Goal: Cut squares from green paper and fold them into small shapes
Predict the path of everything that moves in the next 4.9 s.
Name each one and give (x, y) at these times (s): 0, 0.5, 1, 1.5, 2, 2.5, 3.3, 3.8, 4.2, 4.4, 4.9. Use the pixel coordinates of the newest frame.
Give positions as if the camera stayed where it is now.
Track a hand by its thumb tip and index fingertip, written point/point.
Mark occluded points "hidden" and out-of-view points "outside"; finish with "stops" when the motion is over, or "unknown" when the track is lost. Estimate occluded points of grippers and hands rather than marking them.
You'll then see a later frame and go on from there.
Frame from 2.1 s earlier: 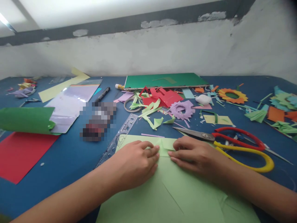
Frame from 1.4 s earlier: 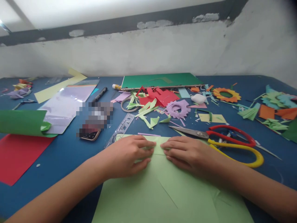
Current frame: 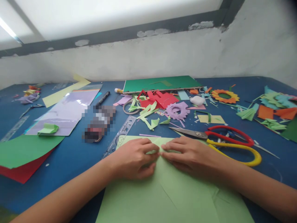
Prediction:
left hand: (156, 164)/(162, 158) (150, 159)/(152, 163) (156, 153)/(154, 155) (157, 155)/(154, 156) (156, 155)/(154, 155) (155, 150)/(156, 154) (154, 147)/(154, 151) (154, 146)/(155, 146) (154, 146)/(157, 147) (154, 152)/(160, 152) (150, 158)/(156, 153)
right hand: (170, 160)/(161, 158) (173, 161)/(176, 164) (167, 157)/(166, 158) (165, 158)/(163, 156) (165, 157)/(163, 155) (166, 150)/(165, 155) (164, 147)/(167, 151) (160, 146)/(166, 149) (166, 148)/(168, 149) (167, 147)/(169, 149) (165, 146)/(166, 148)

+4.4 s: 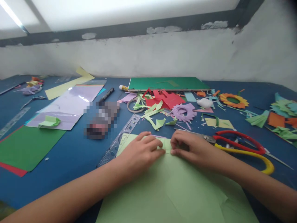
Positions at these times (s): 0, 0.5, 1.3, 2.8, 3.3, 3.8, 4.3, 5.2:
small light green folded paper: (167, 147) (164, 146) (165, 148) (164, 146) (162, 154) (165, 164) stops
left hand: (159, 153)/(164, 153) (154, 159)/(160, 153) (157, 155)/(160, 157) (162, 153)/(158, 143) (149, 153)/(159, 155) (154, 167)/(156, 171) (149, 159)/(156, 164) (152, 162)/(158, 162)
right hand: (172, 149)/(175, 151) (170, 147)/(171, 150) (170, 154)/(171, 157) (167, 152)/(167, 144) (171, 162)/(166, 161) (176, 162)/(171, 166) (174, 158)/(168, 156) (176, 155)/(168, 160)

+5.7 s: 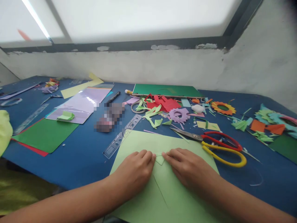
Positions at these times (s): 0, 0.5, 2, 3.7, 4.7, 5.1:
small light green folded paper: (160, 159) (160, 155) (164, 136) (163, 164) (160, 138) (159, 139)
left hand: (151, 164)/(154, 157) (154, 158)/(156, 158) (165, 138)/(168, 137) unknown
right hand: (170, 161)/(161, 155) (169, 156)/(166, 157) (166, 137)/(162, 141) (174, 185)/(159, 169) (168, 143)/(159, 142) (168, 144)/(159, 143)

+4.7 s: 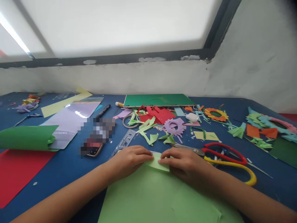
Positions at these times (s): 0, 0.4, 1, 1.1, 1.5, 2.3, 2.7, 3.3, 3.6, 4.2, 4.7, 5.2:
small light green folded paper: (159, 161) (158, 162) (156, 162) (156, 162) (157, 162) (159, 163) (160, 161) (156, 180) (156, 181) (156, 181) hidden hidden
left hand: (146, 159)/(155, 160) (146, 160)/(155, 162) (149, 163)/(155, 164) (147, 162)/(155, 165) (151, 168)/(157, 167) (150, 166)/(148, 166) (154, 165)/(154, 161) (148, 179)/(149, 173) (163, 172)/(165, 165) (168, 181)/(178, 178) (174, 192)/(180, 186) (177, 193)/(180, 192)
right hand: (169, 165)/(158, 165) (169, 166)/(158, 165) (170, 168)/(158, 168) (170, 168)/(158, 168) (174, 170)/(158, 168) (174, 166)/(169, 171) (172, 176)/(163, 174) (183, 179)/(170, 178) (182, 175)/(168, 176) (182, 186)/(167, 190) (186, 196)/(177, 198) (186, 195)/(181, 198)

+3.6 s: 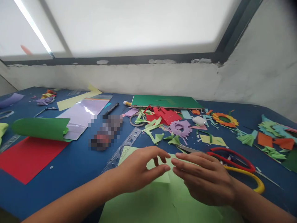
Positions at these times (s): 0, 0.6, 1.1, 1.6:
left hand: (167, 168)/(170, 162) (172, 175)/(182, 173) (178, 184)/(184, 179) (181, 185)/(184, 185)
right hand: (186, 173)/(172, 172) (185, 183)/(170, 184) (189, 192)/(180, 193) (189, 191)/(183, 194)

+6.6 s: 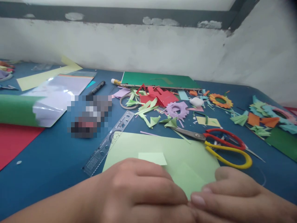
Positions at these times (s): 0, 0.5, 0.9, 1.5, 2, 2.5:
left hand: outside (200, 219)/(196, 205) outside/(192, 208) (186, 219)/(195, 209) (187, 215)/(189, 210) (186, 218)/(184, 215)

